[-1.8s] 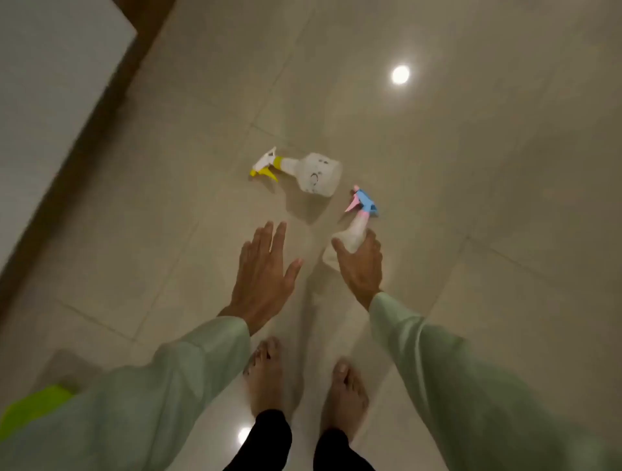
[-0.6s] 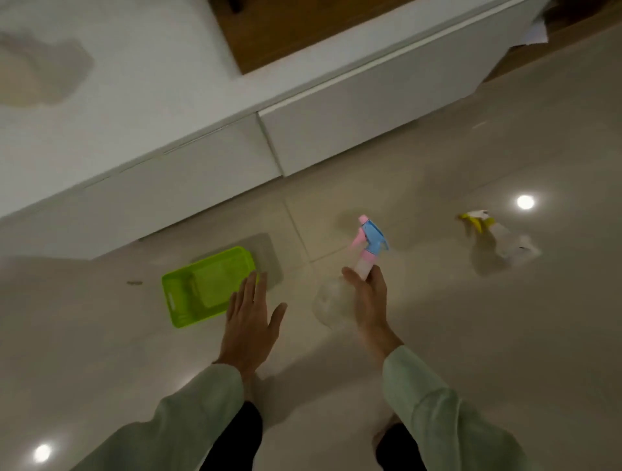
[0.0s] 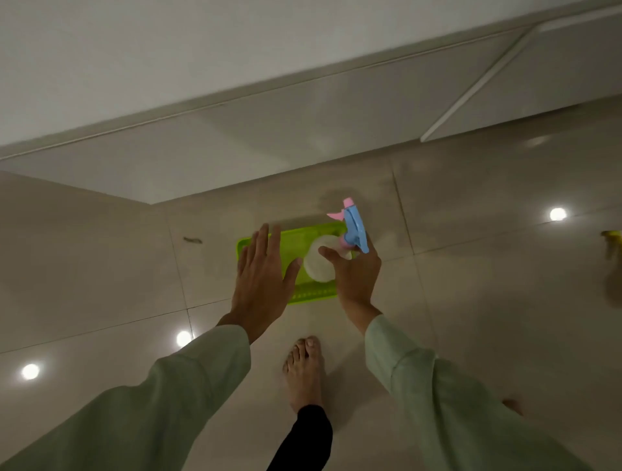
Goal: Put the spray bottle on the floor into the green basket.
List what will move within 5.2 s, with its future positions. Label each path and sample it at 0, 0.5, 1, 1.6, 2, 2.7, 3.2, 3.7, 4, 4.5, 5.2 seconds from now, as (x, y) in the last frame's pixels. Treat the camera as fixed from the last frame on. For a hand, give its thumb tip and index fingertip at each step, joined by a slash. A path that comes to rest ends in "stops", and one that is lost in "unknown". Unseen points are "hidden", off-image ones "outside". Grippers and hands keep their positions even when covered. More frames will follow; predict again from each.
spray bottle with blue and pink trigger: (335, 250) (319, 249) (322, 250) stops
spray bottle with yellow trigger: (614, 239) (614, 239) (614, 239) (614, 239) (614, 239) (619, 268) outside (594, 312) (395, 310) (263, 265) (253, 257)
left hand: (297, 257)/(274, 224) (292, 256)/(270, 226) (302, 262)/(280, 229) (499, 291)/(471, 240) outside outside outside (599, 314)/(542, 257) (343, 319)/(310, 271) (220, 275)/(205, 242) (223, 266)/(211, 238)
right hand: (319, 250)/(340, 243) (312, 249)/(319, 246) (316, 264)/(329, 249) (540, 306)/(566, 284) outside outside outside outside (396, 308)/(409, 293) (256, 271)/(266, 259) (251, 267)/(259, 256)

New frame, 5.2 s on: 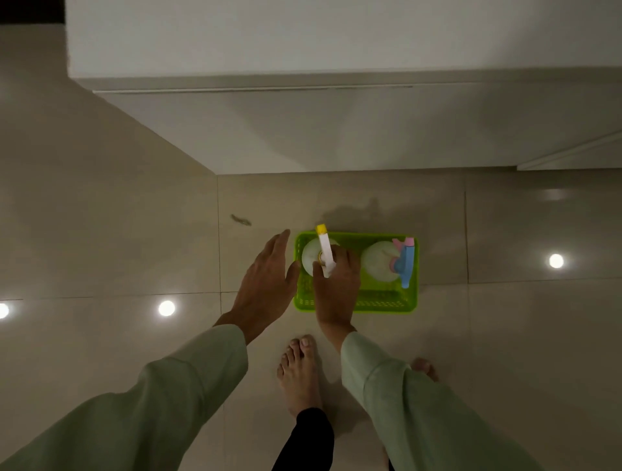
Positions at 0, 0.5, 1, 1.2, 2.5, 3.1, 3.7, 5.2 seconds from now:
spray bottle with yellow trigger: (319, 255) (333, 262) stops
spray bottle with white trigger and red collar: outside outside outside outside (495, 278) (374, 301) (351, 290) (363, 295)
left hand: (297, 261)/(286, 227) (312, 266)/(305, 216) unknown
right hand: (316, 266)/(325, 255) (330, 263)/(360, 244) unknown

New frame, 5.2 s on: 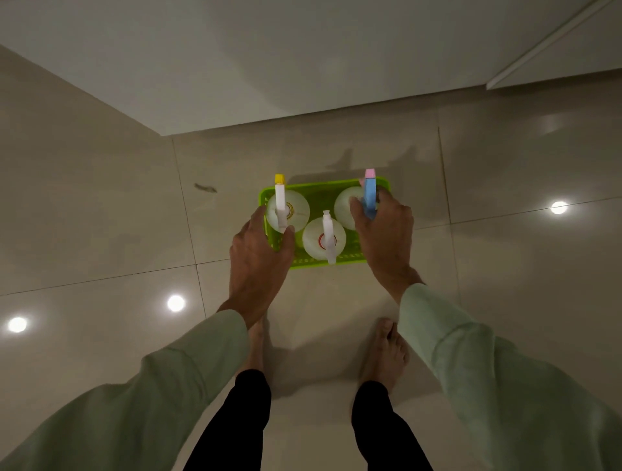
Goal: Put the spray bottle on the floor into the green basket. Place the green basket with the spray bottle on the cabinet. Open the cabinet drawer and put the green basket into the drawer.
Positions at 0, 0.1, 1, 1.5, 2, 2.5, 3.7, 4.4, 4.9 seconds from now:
spray bottle with blue and pink trigger: (358, 204) outside stops
spray bottle with white trigger and red collar: (325, 238) (325, 238) (324, 241) outside stops
green plastic basket: (327, 222) (327, 222) (327, 222) (327, 222) (326, 225) (413, 186) outside outside outside
white cabinet drawer: (306, 58) (306, 58) (306, 58) (306, 58) (306, 58) (306, 58) (306, 58) (306, 58) (308, 98)
left hand: (292, 224)/(274, 203) (293, 225)/(275, 204) (294, 222)/(274, 202) (276, 241)/(241, 212) (262, 252)/(264, 233) (270, 244)/(276, 199) outside (208, 99)/(246, 123) (223, 101)/(257, 100)
right hand: (356, 196)/(367, 202) (357, 198)/(379, 189) (324, 241)/(333, 243) (382, 238)/(409, 227) (390, 240)/(381, 229) (526, 225)/(507, 199) outside (412, 70)/(381, 91) (406, 79)/(360, 84)

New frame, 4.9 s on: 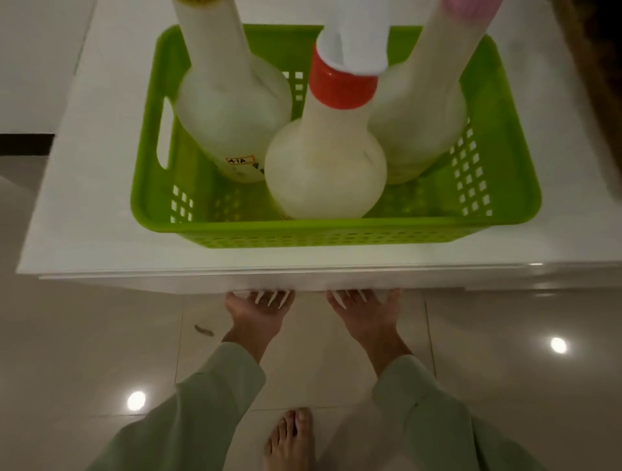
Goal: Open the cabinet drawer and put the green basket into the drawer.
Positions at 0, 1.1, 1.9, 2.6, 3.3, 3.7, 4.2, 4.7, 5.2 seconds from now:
green plastic basket: (332, 141) (332, 141) (332, 141) (332, 139) (380, 427) (370, 425) (348, 396) (344, 391) (352, 414)
white cabinet drawer: (311, 283) (348, 394) (348, 453) stops
left hand: (238, 282)/(267, 277) outside/(294, 444) outside (157, 200)/(157, 134) outside/(172, 460) outside/(239, 459) (260, 440)/(265, 420) (257, 420)/(259, 411) outside/(249, 404)
right hand: (394, 282)/(356, 274) outside/(381, 443) outside (505, 186)/(474, 147) outside/(548, 413) outside/(476, 421) (443, 412)/(428, 387) (431, 402)/(426, 392) (457, 449)/(457, 401)

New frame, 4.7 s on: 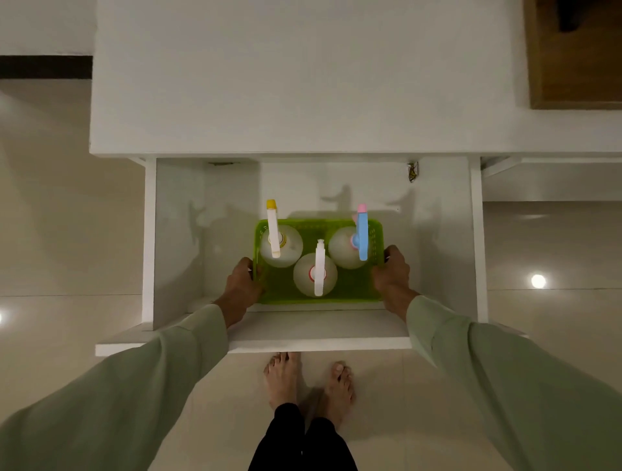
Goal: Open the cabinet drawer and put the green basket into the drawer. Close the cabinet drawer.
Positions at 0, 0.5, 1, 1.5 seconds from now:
white cabinet drawer: (314, 272) (314, 272) (314, 272) (310, 234)
left hand: (258, 280)/(259, 274) (260, 296)/(250, 260) (273, 376)/(297, 340) (278, 292)/(287, 264)
right hand: (381, 271)/(379, 264) (389, 289)/(398, 267) (397, 365)/(358, 331) (396, 297)/(364, 268)

